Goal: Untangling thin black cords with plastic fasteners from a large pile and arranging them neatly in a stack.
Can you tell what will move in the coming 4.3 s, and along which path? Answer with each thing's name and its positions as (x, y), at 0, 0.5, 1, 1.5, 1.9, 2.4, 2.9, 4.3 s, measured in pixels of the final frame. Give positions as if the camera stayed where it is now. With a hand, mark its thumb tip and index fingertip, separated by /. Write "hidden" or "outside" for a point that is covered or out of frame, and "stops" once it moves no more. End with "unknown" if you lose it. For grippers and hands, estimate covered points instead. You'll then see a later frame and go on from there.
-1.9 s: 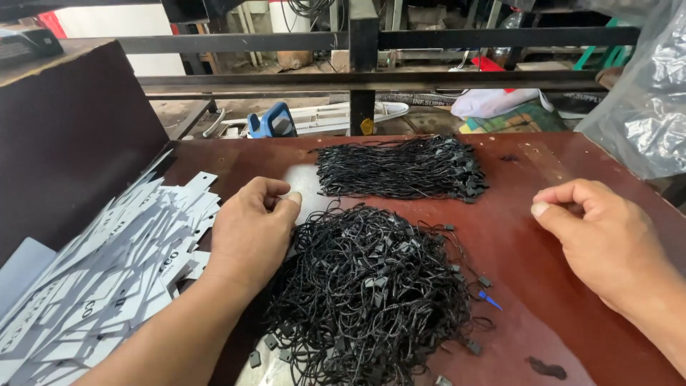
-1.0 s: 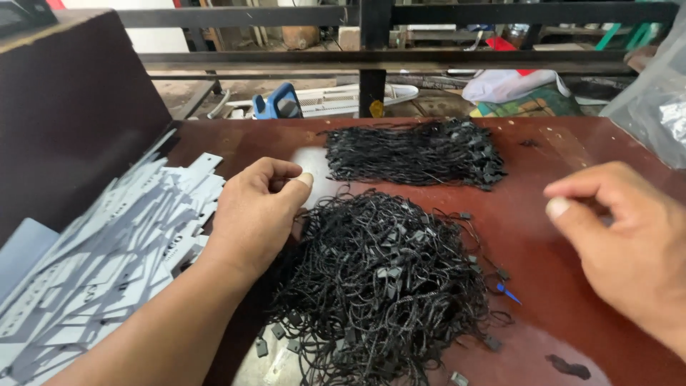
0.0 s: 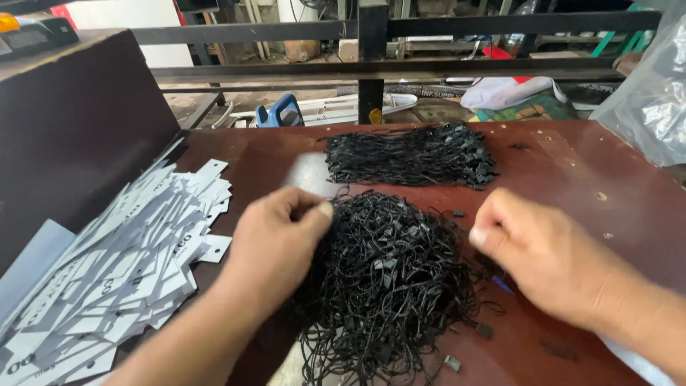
black cord with plastic fastener: (469, 244) (452, 165) (459, 141) (416, 201) (454, 160) (445, 166) (410, 175) (456, 156)
left hand: (328, 209)/(329, 217) (439, 185)/(430, 198) (403, 187)/(395, 193) (404, 180)/(408, 187) (372, 150)/(371, 171) (413, 163)/(400, 186) (328, 171)/(329, 185) (444, 152)/(420, 122)
right hand: (478, 234)/(490, 242) (470, 144)/(467, 136) (517, 112)/(519, 102) (468, 187)/(454, 141) (488, 155)/(478, 164) (467, 162)/(467, 175) (499, 175)/(484, 175) (459, 156)/(448, 142)

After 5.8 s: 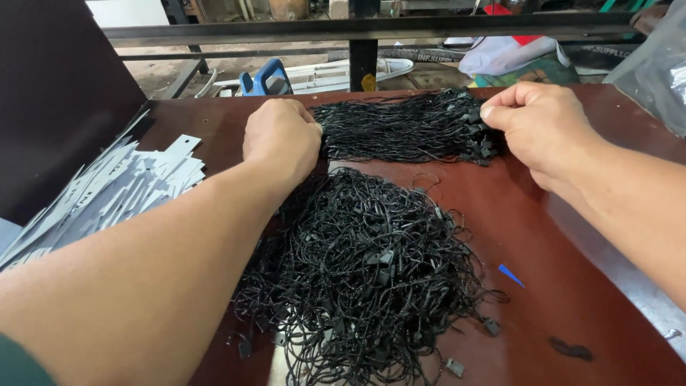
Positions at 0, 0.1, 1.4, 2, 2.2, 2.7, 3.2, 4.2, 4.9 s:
black cord with plastic fastener: hidden hidden (437, 186) (466, 128) (452, 139) (443, 156) (461, 108) (410, 110) hidden
left hand: (310, 130)/(315, 133) (310, 131)/(314, 134) (352, 181)/(357, 188) (457, 143)/(449, 162) (385, 148)/(388, 171) (428, 125)/(426, 156) (421, 83)/(409, 111) (321, 114)/(313, 132) (314, 130)/(322, 129)
right hand: (485, 114)/(485, 116) (491, 112)/(487, 110) (464, 184)/(464, 186) (487, 106)/(482, 105) (524, 138)/(532, 127) (451, 169)/(435, 154) (473, 121)/(460, 124) (496, 106)/(508, 103) (499, 142)/(490, 126)

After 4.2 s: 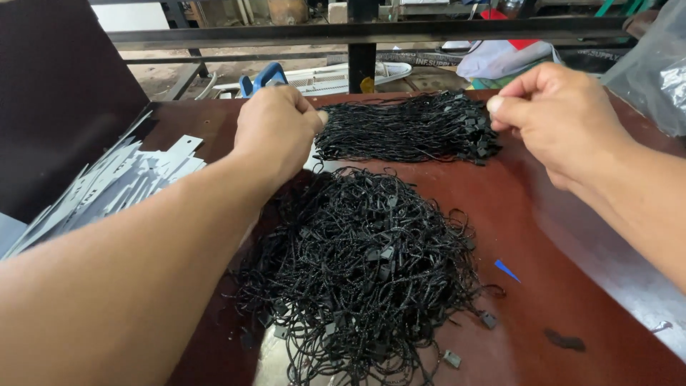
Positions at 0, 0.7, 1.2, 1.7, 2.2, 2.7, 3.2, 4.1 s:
black cord with plastic fastener: hidden hidden (460, 244) (467, 230) (488, 138) (428, 163) (415, 174) (410, 177)
left hand: (320, 115)/(313, 132) (313, 129)/(321, 129) (344, 194)/(356, 199) (343, 189)/(354, 196) (471, 164)/(468, 185) (343, 165)/(341, 184) (317, 178)/(318, 196) (316, 186)/(317, 201)
right hand: (491, 106)/(503, 104) (493, 141)/(485, 126) (477, 245)/(478, 255) (496, 228)/(508, 235) (514, 110)/(502, 110) (514, 167)/(511, 161) (509, 172)/(503, 167) (496, 173)/(491, 171)

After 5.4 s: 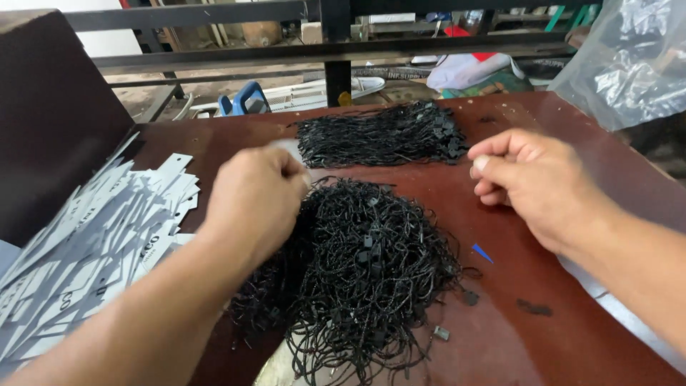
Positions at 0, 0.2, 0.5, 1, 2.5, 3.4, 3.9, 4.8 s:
black cord with plastic fastener: (391, 169) (387, 135) (377, 117) (374, 108) hidden hidden hidden hidden
black cord with plastic fastener: hidden hidden hidden hidden (441, 264) (453, 270) (462, 241) (395, 141)
left hand: (305, 177)/(310, 192) (302, 136)/(308, 150) (365, 105)/(345, 116) (301, 108)/(300, 119) (346, 253)/(327, 238) (363, 271)/(358, 237) (491, 266)/(492, 206) (307, 144)/(305, 164)
right hand: (480, 163)/(474, 160) (477, 134)/(476, 134) (405, 129)/(395, 86) (459, 111)/(459, 127) (458, 271)/(450, 259) (484, 253)/(484, 251) (472, 227)/(470, 208) (483, 136)/(491, 126)

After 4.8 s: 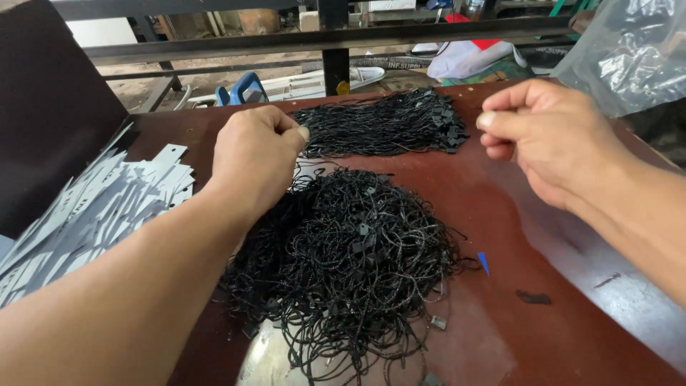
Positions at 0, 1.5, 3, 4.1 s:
black cord with plastic fastener: hidden (438, 238) (411, 188) (473, 74)
left hand: (301, 130)/(299, 151) (361, 215)/(354, 208) (349, 212)/(344, 225) (404, 136)/(404, 163)
right hand: (482, 121)/(490, 111) (451, 235)/(446, 239) (445, 175)/(430, 176) outside

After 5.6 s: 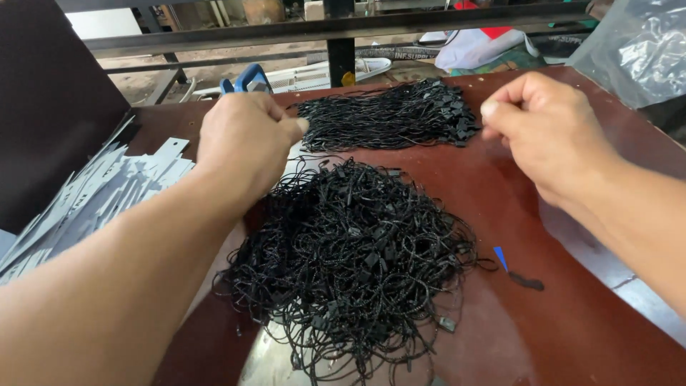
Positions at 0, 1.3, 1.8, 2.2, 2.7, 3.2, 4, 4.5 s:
black cord with plastic fastener: hidden hidden hidden (383, 117) (388, 99) (407, 53) (395, 92) hidden
left hand: (301, 121)/(290, 141) (308, 137)/(313, 138) (313, 155)/(318, 162) (311, 155)/(316, 166) (312, 146)/(316, 156) (358, 83)/(363, 102) (310, 105)/(305, 116) (298, 119)/(301, 124)
right hand: (489, 113)/(490, 116) (417, 105)/(410, 103) (390, 110)/(387, 114) (392, 107)/(397, 117) (413, 82)/(410, 76) (464, 30)/(457, 16) (475, 83)/(482, 82) (491, 100)/(489, 99)

